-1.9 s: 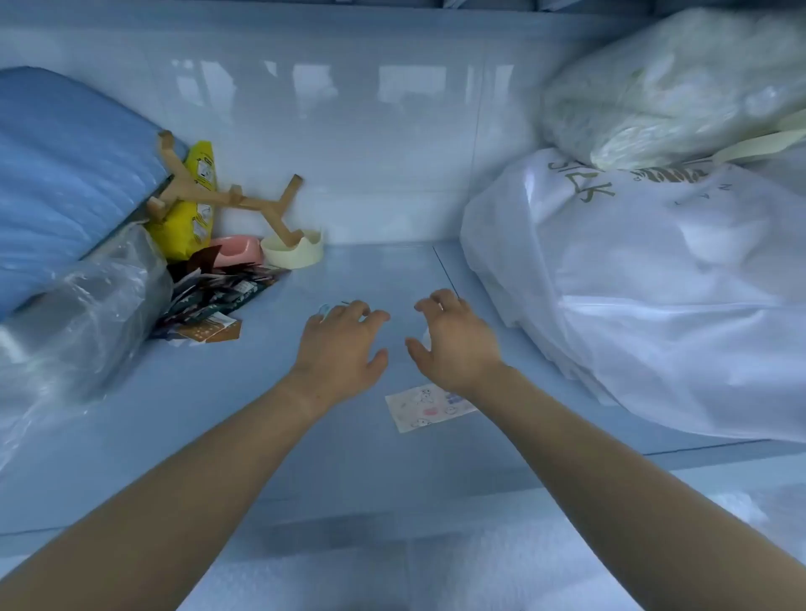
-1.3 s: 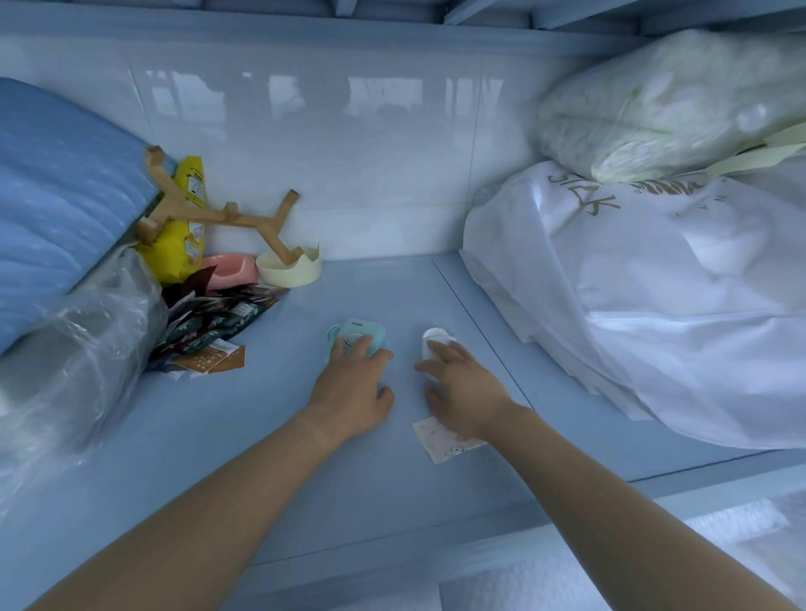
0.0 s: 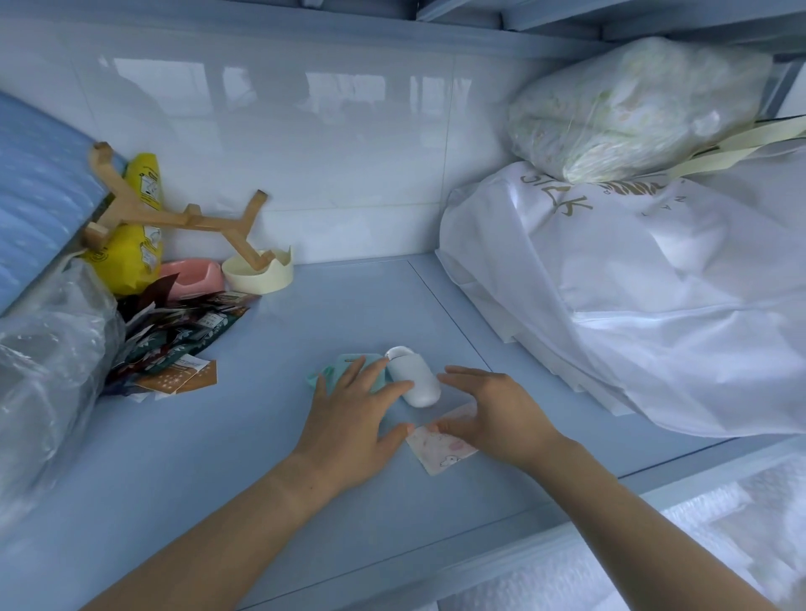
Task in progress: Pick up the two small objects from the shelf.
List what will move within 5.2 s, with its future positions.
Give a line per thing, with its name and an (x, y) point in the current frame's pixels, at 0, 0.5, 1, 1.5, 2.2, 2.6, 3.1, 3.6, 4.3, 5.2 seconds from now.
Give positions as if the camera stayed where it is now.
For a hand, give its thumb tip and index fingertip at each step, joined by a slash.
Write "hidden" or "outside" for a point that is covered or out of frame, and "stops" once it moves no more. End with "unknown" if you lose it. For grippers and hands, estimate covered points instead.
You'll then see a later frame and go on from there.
mint green handheld device: (353, 377) (354, 377) (354, 377) (354, 377) (359, 378) (397, 372) (400, 370) (402, 368) (411, 370) (668, 444)
small white earbud case: (413, 378) (413, 378) (413, 378) (456, 380) (458, 385) (463, 376) (460, 376) (458, 367) (463, 376) (739, 449)
small flat printed packet: (442, 442) (454, 417) (455, 404) (458, 410) (446, 401) (448, 395) (445, 387) (447, 370) hidden (744, 483)
left hand: (409, 420)/(411, 376) (434, 411)/(438, 365) (424, 406)/(433, 361) (436, 420)/(454, 374) (391, 404)/(392, 369) (436, 406)/(431, 376) (420, 400)/(438, 387) (419, 396)/(427, 386) (414, 398)/(431, 363) (617, 453)/(648, 407)
right hand: (429, 426)/(432, 371) (444, 409)/(474, 407) (445, 422)/(458, 382) (444, 419)/(443, 360) (433, 419)/(444, 362) (440, 414)/(447, 365) (456, 406)/(441, 378) (474, 390)/(450, 355) (475, 396)/(459, 372) (734, 467)/(714, 420)

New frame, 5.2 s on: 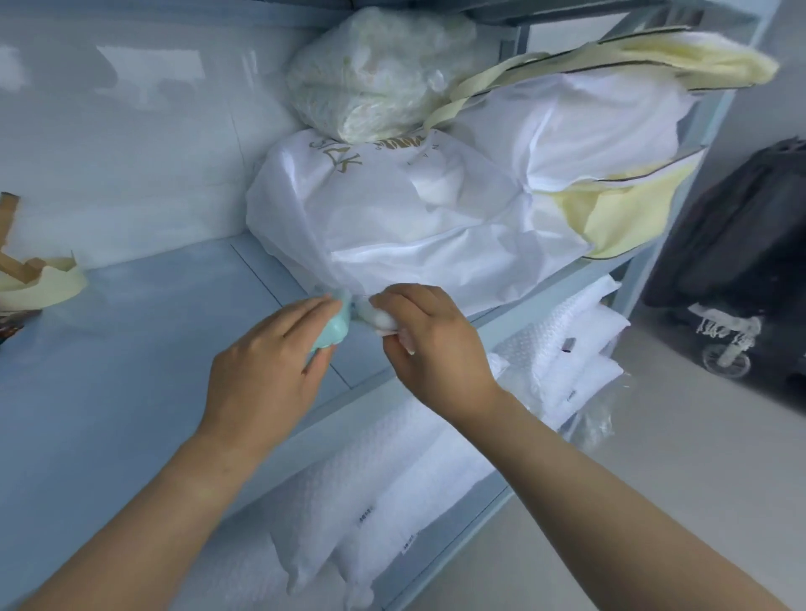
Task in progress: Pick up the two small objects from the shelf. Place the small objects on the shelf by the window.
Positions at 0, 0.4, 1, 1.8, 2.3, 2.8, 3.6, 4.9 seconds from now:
mint green handheld device: (330, 325) (698, 379) outside hidden hidden hidden hidden hidden
small white earbud case: (377, 315) (750, 383) outside hidden hidden hidden hidden hidden
left hand: (323, 346)/(332, 305) (674, 402)/(697, 361) outside unknown
right hand: (394, 331)/(373, 302) (766, 406)/(740, 366) outside unknown

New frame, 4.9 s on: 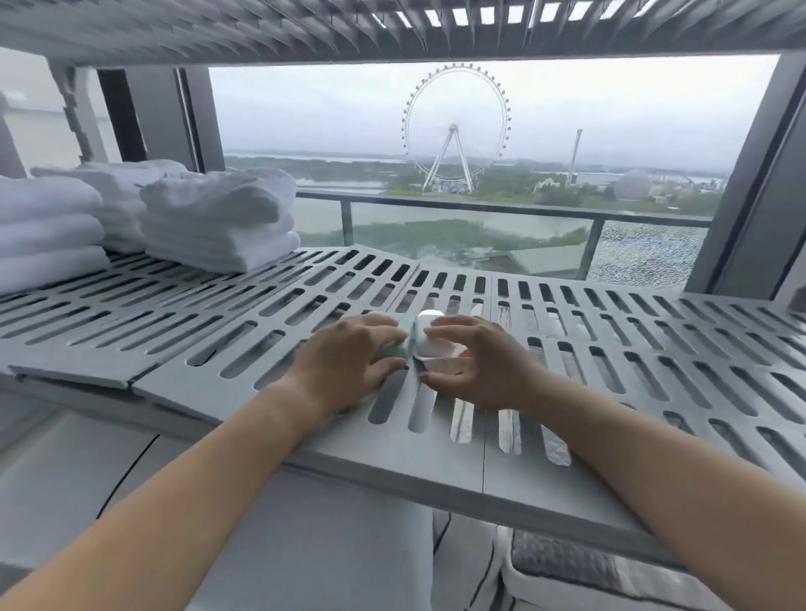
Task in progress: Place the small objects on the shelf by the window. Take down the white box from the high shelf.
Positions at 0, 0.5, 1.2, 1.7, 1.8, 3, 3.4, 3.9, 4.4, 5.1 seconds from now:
left hand: (401, 361)/(405, 328) (439, 362)/(436, 327) (380, 336)/(365, 313) outside outside outside outside outside outside outside
right hand: (420, 378)/(426, 339) (443, 368)/(437, 326) (380, 341)/(371, 309) outside outside outside outside outside outside outside

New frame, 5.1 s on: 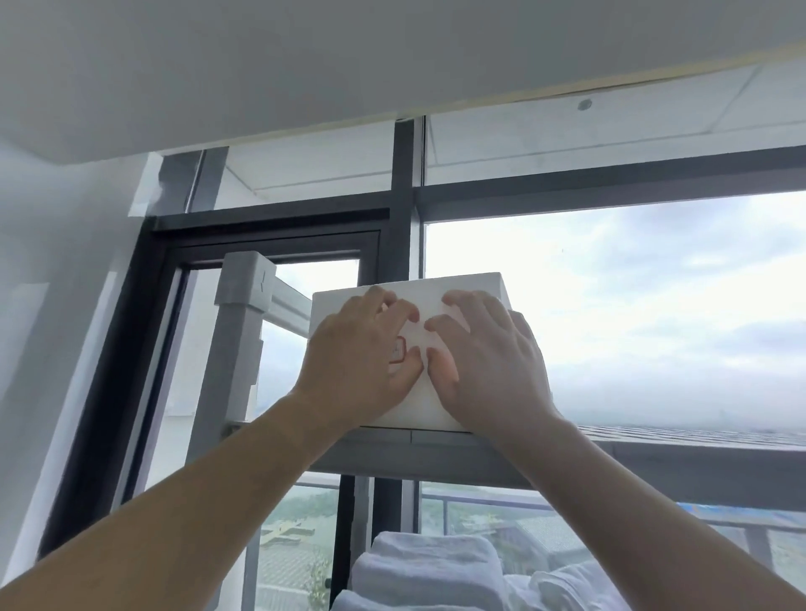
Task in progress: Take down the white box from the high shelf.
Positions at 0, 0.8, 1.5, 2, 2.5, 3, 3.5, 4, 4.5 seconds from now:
white cardboard box with red label: (416, 353) (412, 348) (394, 355) (363, 394) (311, 579) hidden hidden outside outside
left hand: (419, 350)/(413, 320) (412, 305)/(398, 272) (408, 281)/(399, 236) (381, 437)/(380, 364) unknown
right hand: (439, 355)/(439, 333) (427, 306)/(433, 260) (422, 303)/(441, 248) (414, 429)/(446, 358) unknown

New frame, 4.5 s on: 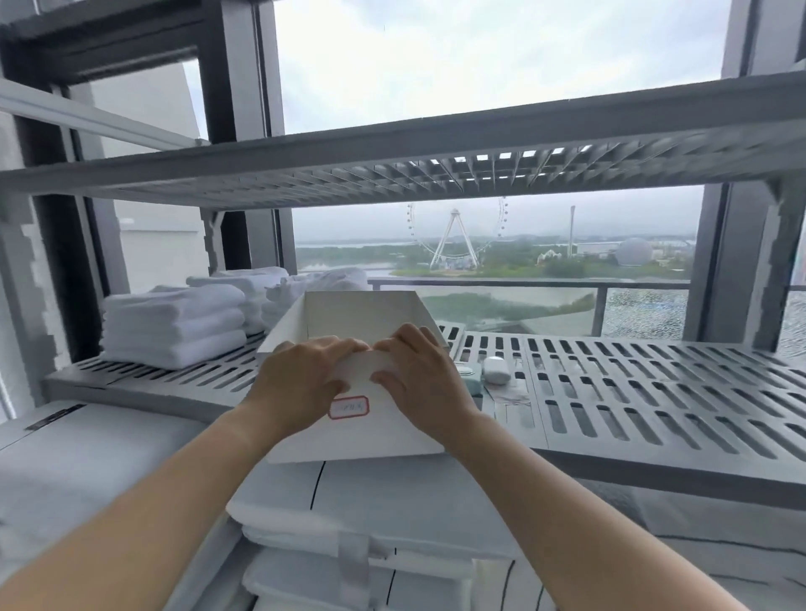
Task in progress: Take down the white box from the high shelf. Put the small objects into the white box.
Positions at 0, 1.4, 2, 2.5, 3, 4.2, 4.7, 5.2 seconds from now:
small white earbud case: (496, 370) (496, 370) (496, 370) (496, 372) (511, 375) (505, 333) (419, 289) (390, 303)
white cardboard box with red label: (359, 378) (385, 350) stops
left hand: (348, 376)/(365, 339) (504, 316)/(504, 291) (504, 325)/(512, 308) (490, 371)/(482, 352) (500, 381)/(492, 367) (522, 312)/(520, 300) (392, 291)/(392, 282) (369, 295)/(374, 289)
right hand: (377, 370)/(379, 346) (517, 319)/(518, 303) (515, 343)/(511, 330) (503, 371)/(496, 354) (522, 387)/(507, 362) (512, 353)/(498, 312) (413, 306)/(411, 274) (377, 319)/(381, 283)

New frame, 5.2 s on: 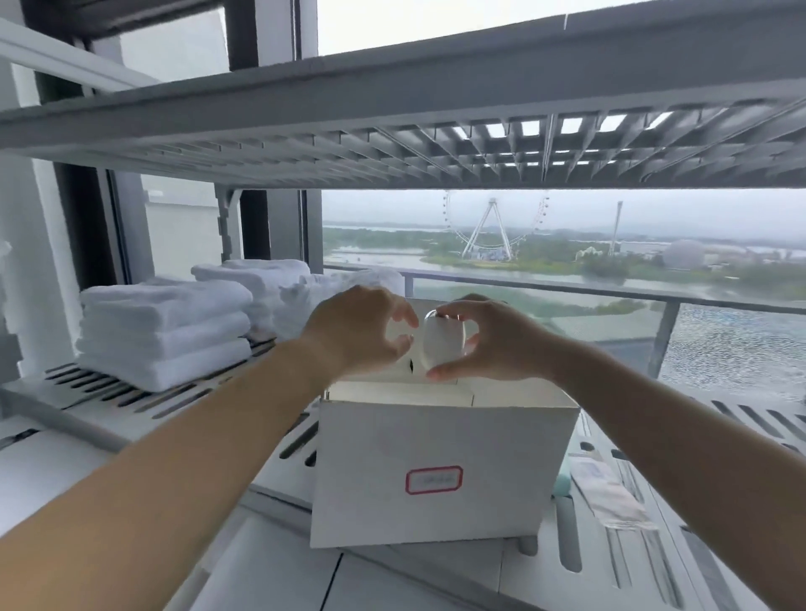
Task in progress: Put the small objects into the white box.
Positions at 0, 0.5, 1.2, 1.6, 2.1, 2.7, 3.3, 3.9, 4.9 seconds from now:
mint green handheld device: (562, 476) (562, 476) (562, 476) (562, 476) (562, 476) (562, 476) (562, 476) hidden (578, 458)
small white earbud case: (442, 343) (442, 382) (451, 503) (446, 520) (441, 536) hidden hidden hidden hidden
small flat printed packet: (609, 493) (609, 493) (609, 493) (609, 493) (609, 493) (609, 493) (609, 493) (609, 493) (634, 484)
white cardboard box with red label: (438, 428) (438, 428) (436, 533) (426, 524) (420, 514) (446, 497) stops
left hand: (414, 335)/(421, 325) (402, 377)/(409, 369) (379, 505)/(389, 479) (374, 504)/(385, 477) (354, 527)/(372, 494) (404, 437)/(409, 435) (590, 367)/(602, 354) (746, 456)/(727, 435) (606, 484)/(568, 436)
right hand: (423, 378)/(430, 313) (422, 425)/(423, 347) outside/(415, 439) outside/(425, 466) outside/(432, 473) (450, 468)/(447, 387) (605, 387)/(591, 334) (696, 443)/(682, 427) (622, 501)/(639, 496)

